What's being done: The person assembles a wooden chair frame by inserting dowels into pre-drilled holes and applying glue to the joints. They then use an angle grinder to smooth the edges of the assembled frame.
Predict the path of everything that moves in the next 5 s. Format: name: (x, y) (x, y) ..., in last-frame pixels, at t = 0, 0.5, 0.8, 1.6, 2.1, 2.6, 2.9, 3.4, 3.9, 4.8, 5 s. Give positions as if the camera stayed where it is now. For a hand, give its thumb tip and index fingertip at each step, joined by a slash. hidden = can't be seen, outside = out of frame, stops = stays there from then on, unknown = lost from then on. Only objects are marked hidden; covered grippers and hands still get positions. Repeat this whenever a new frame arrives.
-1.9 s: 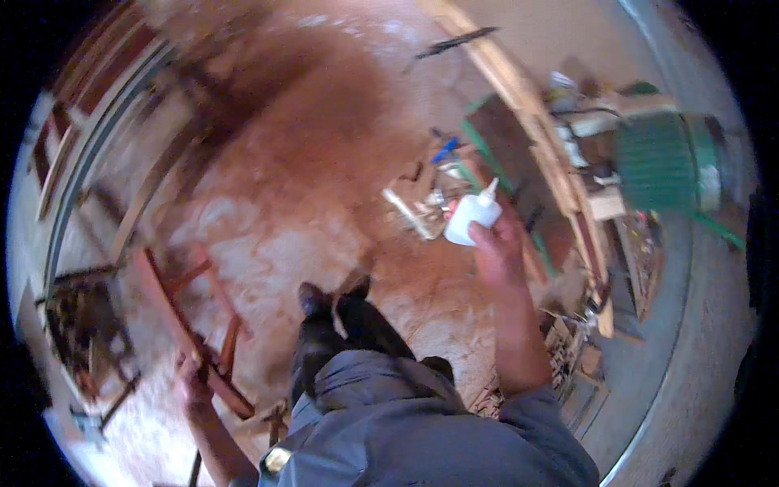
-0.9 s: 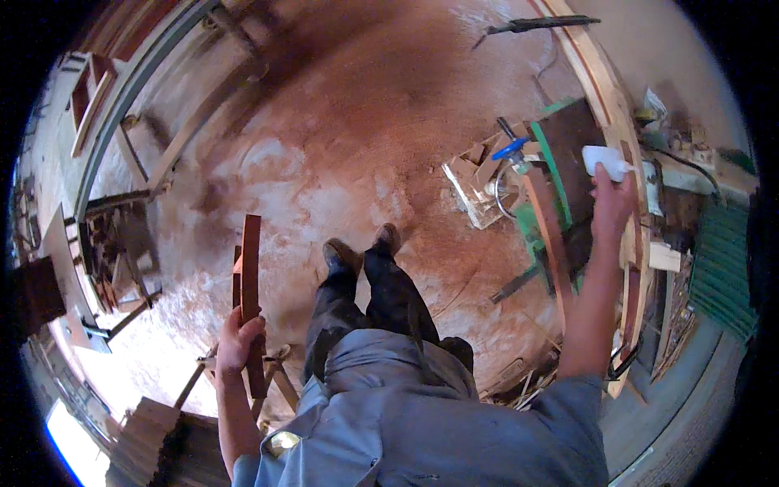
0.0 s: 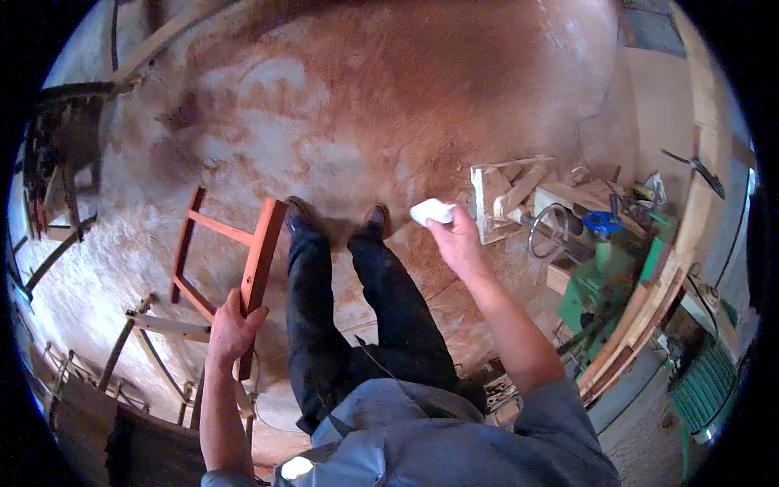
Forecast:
reddish wooden chair frame: (231, 268) (245, 184) (255, 151) (300, 103) (287, 115) (277, 128) (280, 116) (270, 100) (258, 106) stops
white glue bottle: (432, 213) (361, 192) (342, 170) (341, 157) stops
left hand: (263, 310)/(248, 304) (276, 232)/(264, 228) (285, 182)/(271, 178) (319, 143)/(308, 136) (308, 145)/(297, 140) (301, 164)/(291, 157) (306, 165)/(297, 156) (311, 150)/(303, 145) stops
right hand: (428, 222)/(435, 209) (365, 202)/(370, 194) (346, 177)/(350, 170) (344, 164)/(346, 156) (382, 156)/(390, 152) (391, 147)/(402, 144) (388, 145)/(393, 145) (400, 101)/(399, 101) (323, 140)/(323, 136) stops

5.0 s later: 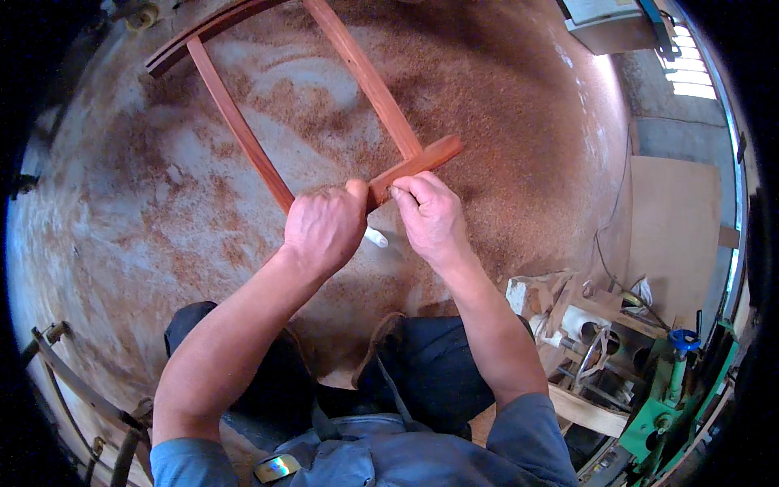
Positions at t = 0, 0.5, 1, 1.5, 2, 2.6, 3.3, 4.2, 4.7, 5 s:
left hand: (358, 207)/(344, 203) (355, 199)/(346, 200) (358, 195)/(343, 187) (356, 197)/(342, 191) (354, 192)/(340, 192) (355, 195)/(341, 192) (351, 192)/(337, 193) (356, 196)/(339, 198) (355, 194)/(337, 184) (355, 189)/(339, 188)
right hand: (399, 189)/(400, 185) (406, 189)/(409, 185) (390, 212)/(390, 207) (395, 211)/(395, 204) (393, 213)/(394, 206) (386, 219)/(387, 214) (397, 204)/(398, 199) (430, 173)/(433, 172) (390, 203)/(393, 197) (383, 208)/(384, 201)

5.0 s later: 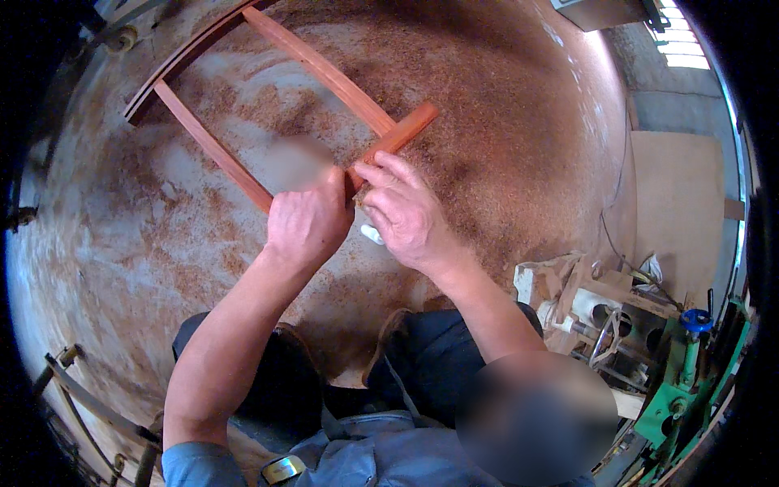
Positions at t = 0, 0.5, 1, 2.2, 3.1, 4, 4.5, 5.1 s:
reddish wooden chair frame: (274, 110) (267, 111) (267, 114) (257, 110) (257, 111) (255, 109) (275, 113) (278, 118)
white glue bottle: (371, 234) (371, 234) (371, 234) (394, 196) (391, 198) (422, 169) (371, 208) (366, 241)
left hand: (344, 189)/(329, 190) (342, 194)/(322, 184) (339, 198)/(322, 186) (334, 193)/(315, 185) (329, 194)/(314, 188) (336, 188)/(315, 179) (350, 221)/(315, 202) (146, 196)/(214, 136)
right hand: (374, 206)/(374, 199) (420, 172)/(420, 166) (411, 228)/(414, 221) (389, 206)/(393, 195) (388, 203)/(394, 195) (421, 178)/(418, 172) (369, 221)/(374, 212) (365, 245)/(372, 234)

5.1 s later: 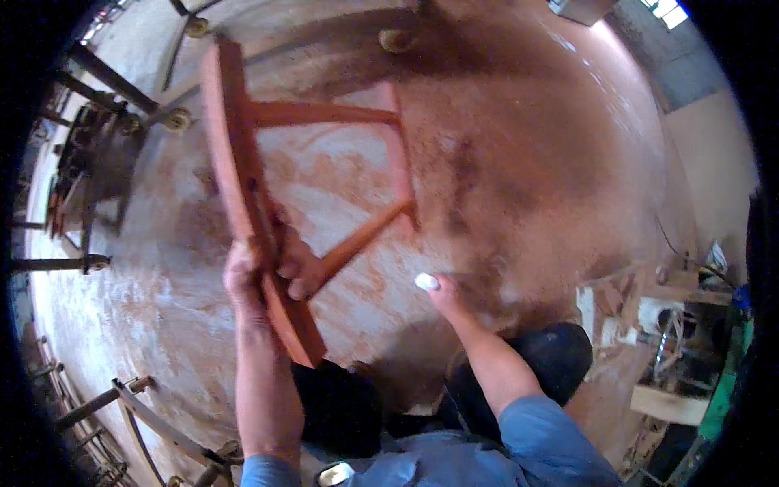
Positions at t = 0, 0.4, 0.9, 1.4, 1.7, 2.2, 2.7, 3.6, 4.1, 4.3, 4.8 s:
reddish wooden chair frame: (319, 195) (336, 175) (351, 169) (418, 156) (360, 165) (300, 157) (307, 158) (303, 152) (303, 161) stops
left hand: (238, 251)/(279, 210) (227, 232)/(283, 207) (265, 226)/(321, 208) (329, 197)/(300, 169) (318, 208)/(311, 201) (271, 187)/(273, 201) (300, 196)/(301, 207) (314, 194)/(308, 203) stops
right hand: (428, 287)/(433, 276) (453, 265)/(466, 250) (432, 179)/(416, 202) (477, 137)/(484, 157) (423, 126)/(427, 128) (486, 272)/(489, 268) (488, 260)/(492, 259) (397, 215)/(400, 208) (390, 218)/(389, 210) (391, 218)/(392, 211) (391, 244)/(388, 239)

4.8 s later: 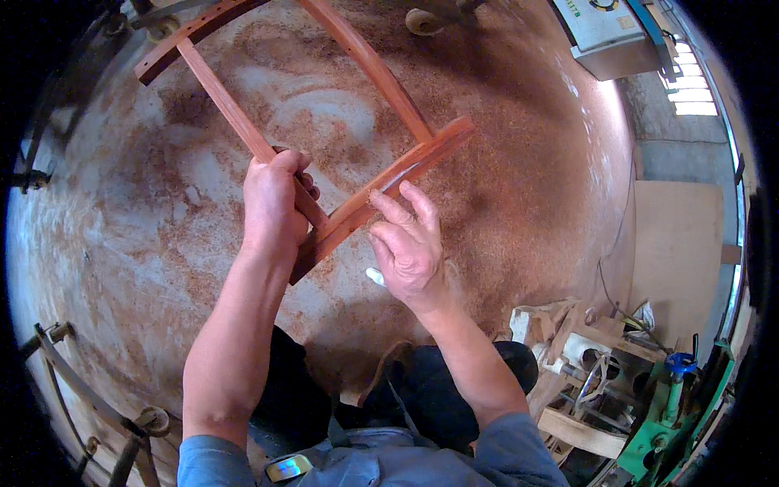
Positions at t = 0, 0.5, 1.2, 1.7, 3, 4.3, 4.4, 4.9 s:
reddish wooden chair frame: (307, 116) (308, 114) (316, 116) (321, 120) (326, 122) (331, 129) (322, 123) (326, 120)
white glue bottle: (376, 276) (376, 276) (376, 276) (376, 276) (376, 276) (382, 267) (397, 252) (416, 252)
right hand: (377, 235)/(379, 231) (382, 241)/(384, 237) (383, 239)/(389, 239) (385, 244)/(389, 240) (390, 237)/(395, 226) (381, 276)/(384, 268) (396, 259)/(396, 250) (412, 264)/(415, 249)

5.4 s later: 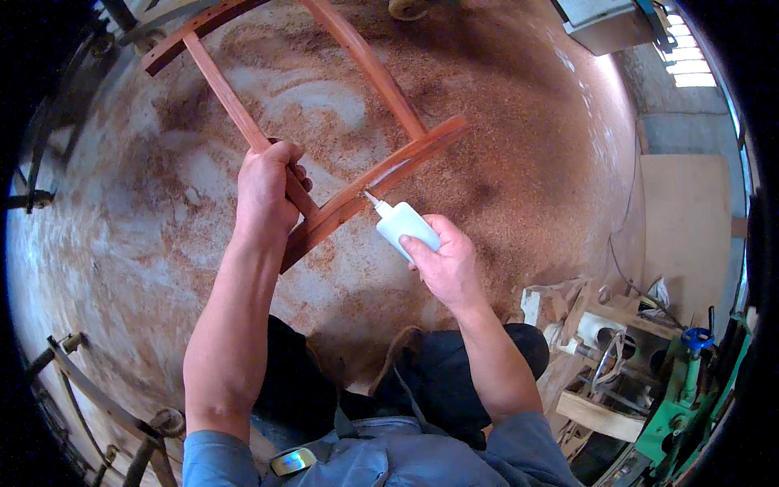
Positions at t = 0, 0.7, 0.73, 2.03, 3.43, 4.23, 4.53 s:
reddish wooden chair frame: (307, 110) (313, 111) (313, 111) (331, 117) (312, 116) (170, 376) outside
white glue bottle: (407, 229) (410, 231) (410, 231) (421, 233) (485, 219) (579, 344) (621, 426)
left hand: (297, 146)/(286, 149) (302, 147)/(292, 150) (303, 148)/(293, 151) (322, 153)/(311, 154) (305, 174)/(296, 175) (188, 444)/(176, 444) outside
right hand: (402, 241)/(411, 228) (404, 241)/(412, 230) (405, 241)/(412, 231) (420, 241)/(425, 229) (483, 232)/(480, 197) (582, 368)/(603, 334) (619, 459)/(665, 400)

